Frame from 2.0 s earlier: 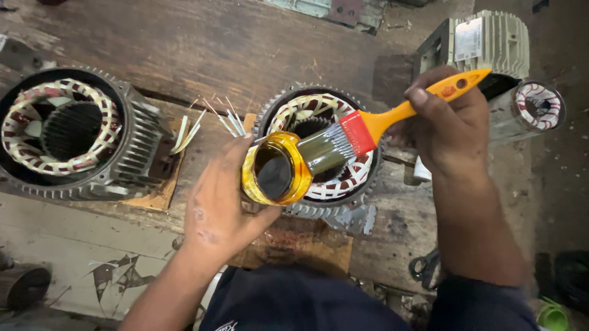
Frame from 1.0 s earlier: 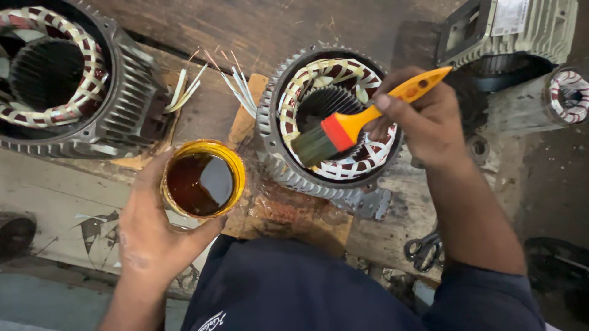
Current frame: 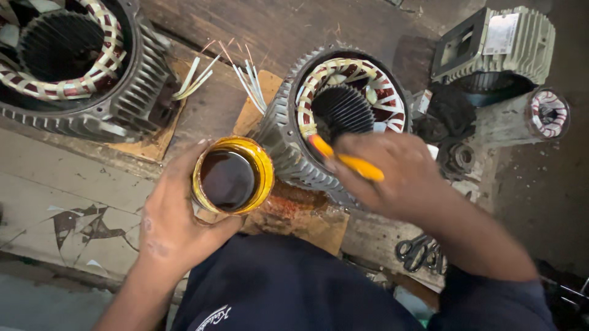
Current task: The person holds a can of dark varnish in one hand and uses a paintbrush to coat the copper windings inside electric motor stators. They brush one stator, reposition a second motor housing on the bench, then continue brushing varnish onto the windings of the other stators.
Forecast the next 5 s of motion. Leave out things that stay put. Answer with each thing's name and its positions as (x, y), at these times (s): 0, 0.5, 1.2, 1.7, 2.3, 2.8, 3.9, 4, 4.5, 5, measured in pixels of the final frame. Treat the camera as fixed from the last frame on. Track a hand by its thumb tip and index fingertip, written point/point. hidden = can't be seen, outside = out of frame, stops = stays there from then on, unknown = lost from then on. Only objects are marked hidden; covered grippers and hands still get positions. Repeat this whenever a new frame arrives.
open yellow varnish can: (233, 177) (237, 151) (225, 77) (227, 71) (227, 73) (229, 73) (217, 87) (215, 89) (333, 104) (351, 137)
paintbrush with orange handle and red band: (342, 158) (392, 167) (414, 164) (402, 182) (391, 166) (396, 153) (380, 127) (393, 117) (523, 168) (414, 145)
left hand: (240, 207)/(201, 142) (238, 188)/(212, 107) (248, 116)/(221, 39) (241, 107)/(211, 37) (237, 107)/(205, 37) (238, 109)/(208, 38) (238, 125)/(208, 44) (240, 127)/(210, 43) (313, 143)/(324, 44) (321, 165)/(360, 78)
right hand: (333, 163)/(344, 147) (394, 170)/(405, 153) (408, 186)/(401, 164) (416, 173)/(394, 182) (392, 171)/(382, 165) (383, 153)/(373, 156) (374, 122)/(374, 121) (378, 109)/(383, 113) (566, 177)/(557, 160) (412, 145)/(421, 129)

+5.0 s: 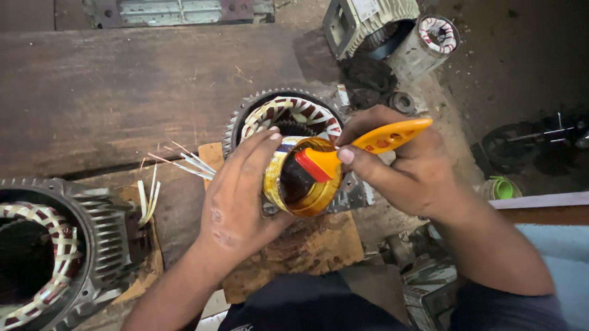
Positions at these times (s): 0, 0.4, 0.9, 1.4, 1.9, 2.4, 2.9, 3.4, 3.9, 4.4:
open yellow varnish can: (301, 177) (304, 178) (300, 172) (302, 174) (250, 175) (220, 194) (218, 203) (217, 206) (205, 197) (182, 187)
paintbrush with orange handle and red band: (350, 154) (350, 154) (379, 156) (420, 162) (404, 170) (381, 174) (378, 157) (380, 161) (382, 154) (394, 146)
left hand: (294, 208)/(276, 136) (293, 215)/(279, 143) (292, 211)/(275, 137) (290, 208)/(281, 139) (280, 198)/(219, 140) (248, 232)/(188, 171) (246, 233)/(187, 175) (242, 240)/(182, 180) (238, 226)/(173, 172) (227, 216)/(155, 168)
right hand: (349, 156)/(346, 138) (349, 152)/(350, 140) (407, 142)/(404, 134) (462, 151)/(450, 154) (431, 171)/(417, 164) (404, 172)/(391, 161) (387, 155)/(378, 147) (395, 159)/(388, 149) (396, 141)/(391, 132) (397, 134)/(406, 126)

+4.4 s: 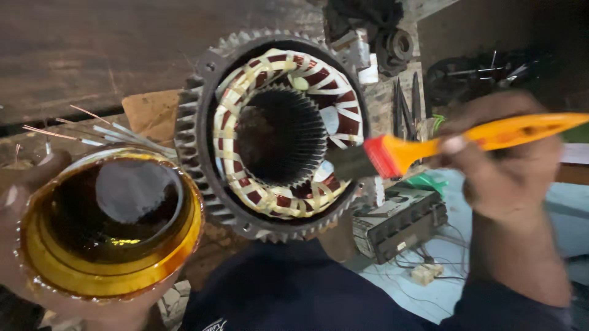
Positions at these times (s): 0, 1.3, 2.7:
open yellow varnish can: (110, 223) (141, 233) outside
paintbrush with orange handle and red band: (433, 147) (383, 138) (394, 162)
left hand: (196, 247)/(42, 206) (185, 261)/(48, 211) outside
right hand: (442, 132)/(456, 121) (378, 136)/(399, 115) (389, 152)/(402, 154)

